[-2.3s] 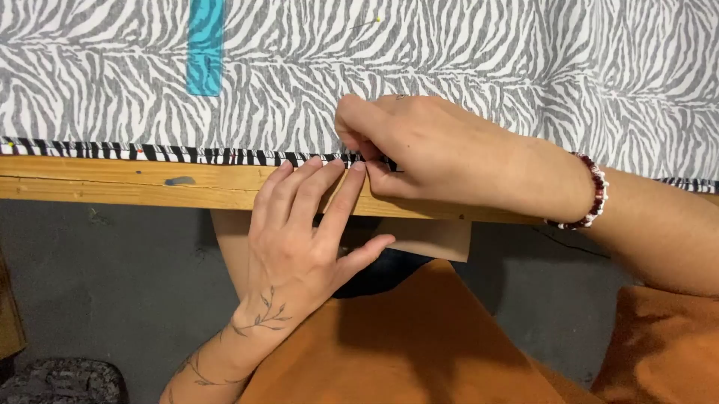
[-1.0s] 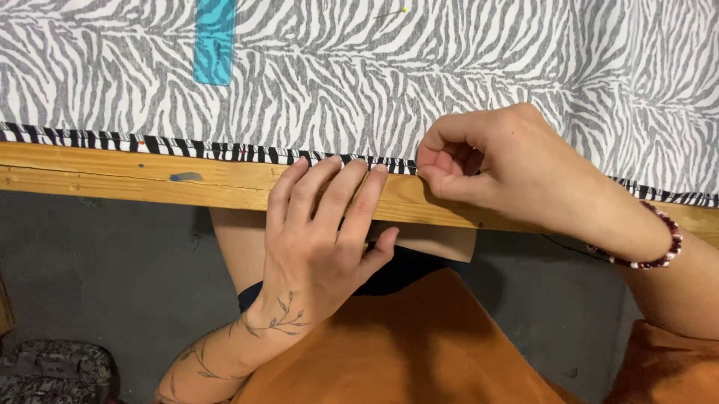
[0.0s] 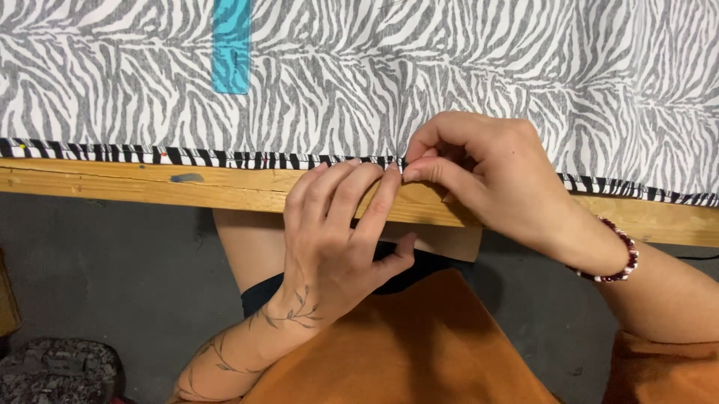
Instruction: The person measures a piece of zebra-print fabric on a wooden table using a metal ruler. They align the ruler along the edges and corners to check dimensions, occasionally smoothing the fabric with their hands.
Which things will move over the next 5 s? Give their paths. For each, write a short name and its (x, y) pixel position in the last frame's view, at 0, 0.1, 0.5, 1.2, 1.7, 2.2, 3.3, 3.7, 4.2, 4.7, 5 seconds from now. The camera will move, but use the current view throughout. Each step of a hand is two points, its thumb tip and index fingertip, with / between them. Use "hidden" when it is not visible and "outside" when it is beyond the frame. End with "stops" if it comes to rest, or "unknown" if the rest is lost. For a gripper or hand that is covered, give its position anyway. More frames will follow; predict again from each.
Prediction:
hemmed zebra-print fabric: (371, 73) (367, 76) (315, 76) (331, 62) (292, 74) (292, 78) (334, 85) (338, 85) outside stops
left hand: (407, 223)/(394, 173) (409, 222)/(396, 173) (362, 223)/(332, 175) (294, 214)/(239, 170) (286, 208)/(249, 169) (287, 207)/(260, 167) (311, 229)/(280, 184) (313, 230)/(282, 188) (323, 237)/(260, 200) (308, 203)/(272, 159) (313, 173)/(273, 168)
right hand: (406, 165)/(412, 165) (406, 173)/(424, 147) (397, 180)/(406, 165) (263, 158)/(238, 145) (329, 148)/(316, 140) (310, 160)/(314, 168) (292, 175)/(312, 177) (306, 171)/(311, 178) (351, 235)/(362, 206) (450, 228)/(532, 173) (498, 227)/(573, 194)

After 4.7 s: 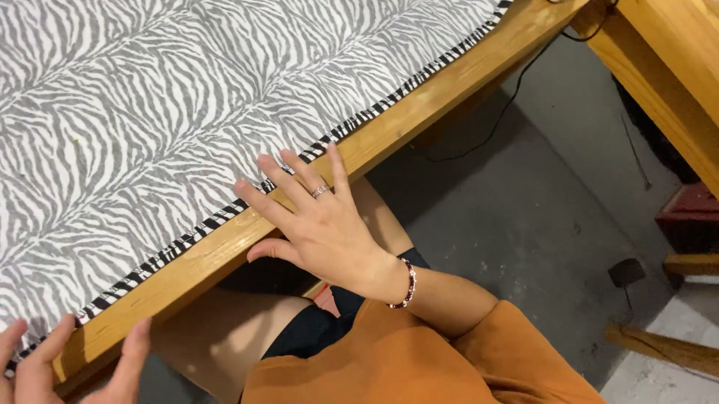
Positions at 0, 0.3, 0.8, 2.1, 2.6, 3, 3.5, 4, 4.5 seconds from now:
left hand: (139, 323)/(66, 319) (112, 302)/(65, 327) (288, 255)/(200, 181) (525, 87)/(534, 69) (571, 18)/outside (567, 14)/outside (574, 17)/outside outside outside
right hand: (243, 255)/(237, 183) (270, 228)/(266, 176) (311, 202)/(313, 144) outside outside outside outside outside outside

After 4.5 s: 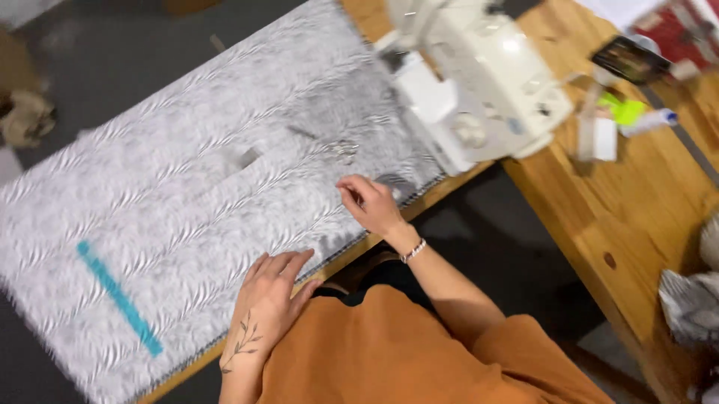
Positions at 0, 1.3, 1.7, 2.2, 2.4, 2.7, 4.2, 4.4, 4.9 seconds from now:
left hand: (318, 281)/(310, 254) (195, 290)/(177, 300) (198, 282)/(196, 286) (194, 286)/(197, 292) (207, 287)/(207, 289) (195, 293)/(194, 291) (201, 259)/(196, 255) (174, 285)/(155, 285) (158, 310)/(129, 319)
right hand: (344, 190)/(339, 187) (253, 250)/(245, 251) (249, 256)/(243, 259) (229, 267)/(222, 265) (211, 275)/(199, 272) (203, 282)/(194, 279) (221, 152)/(216, 148) (224, 149)/(214, 144) (277, 134)/(282, 119)

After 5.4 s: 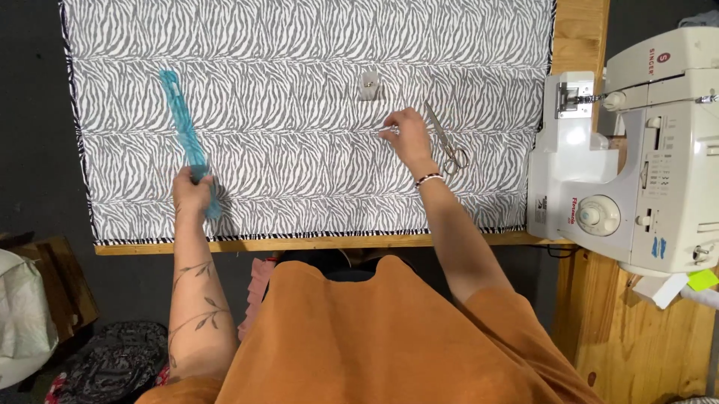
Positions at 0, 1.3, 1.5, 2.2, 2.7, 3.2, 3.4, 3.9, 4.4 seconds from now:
turquoise plastic ruler: (190, 143) (296, 115) (303, 112) (335, 121) (431, 187) (488, 239) (490, 239) (654, 327) (607, 273)
metal scissors: (446, 140) (446, 140) (432, 112) (394, 87) (532, 271) (609, 313) (617, 301) stops
left hand: (210, 176)/(199, 170) (298, 167)/(302, 166) (306, 162)/(309, 169) (333, 163)/(337, 169) (408, 214)/(398, 215) (462, 259)/(444, 259) (464, 262)/(446, 260) (523, 276)/(536, 258) (379, 228)/(380, 213)
right hand: (382, 135)/(387, 126) (391, 76)/(383, 67) (419, 124)/(437, 106) (367, 94)/(404, 66) (511, 235)/(508, 219) (608, 269)/(616, 260) (621, 275)/(630, 267) (608, 302)/(600, 292) (649, 231)/(654, 232)

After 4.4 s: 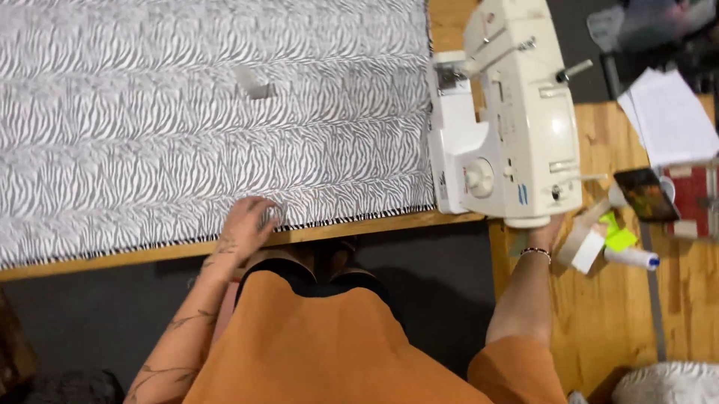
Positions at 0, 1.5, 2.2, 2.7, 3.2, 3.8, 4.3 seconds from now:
hemmed zebra-print fabric: (213, 118) (184, 136) (175, 123) (226, 137) (189, 144) stops
small clear pin box: (256, 85) (293, 155) (318, 156) (372, 189) (384, 183) (414, 147) (414, 143)
left hand: (277, 219)/(278, 204) (141, 162)/(91, 137) (220, 158)/(171, 144) (310, 200)/(288, 166) (285, 184)/(241, 149) (275, 172)/(236, 125) (279, 184)/(238, 156)
right hand: (552, 196)/(558, 197) (265, 151)/(284, 144) (294, 164)/(307, 150) (351, 199)/(363, 185) (366, 188)/(379, 177) (401, 149)/(417, 137) (394, 172)/(423, 161)

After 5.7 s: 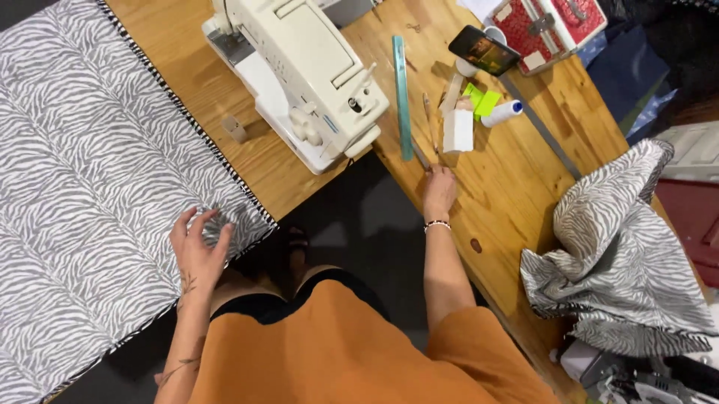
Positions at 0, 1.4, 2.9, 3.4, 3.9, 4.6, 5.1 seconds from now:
metal scissors: (427, 165) (27, 231) (45, 265) hidden hidden hidden hidden
crumpled zebra-print fabric: (616, 252) (616, 252) (616, 252) (616, 252) (616, 252) (537, 219) (567, 226)
left hand: (232, 225)/(216, 211) outside (118, 341)/(117, 340) unknown
right hand: (429, 170)/(433, 167) (75, 227)/(44, 227) (321, 274)/(320, 267) (503, 196)/(501, 191) (536, 223)/(545, 217) (497, 281)/(523, 262) (538, 290)/(562, 281)

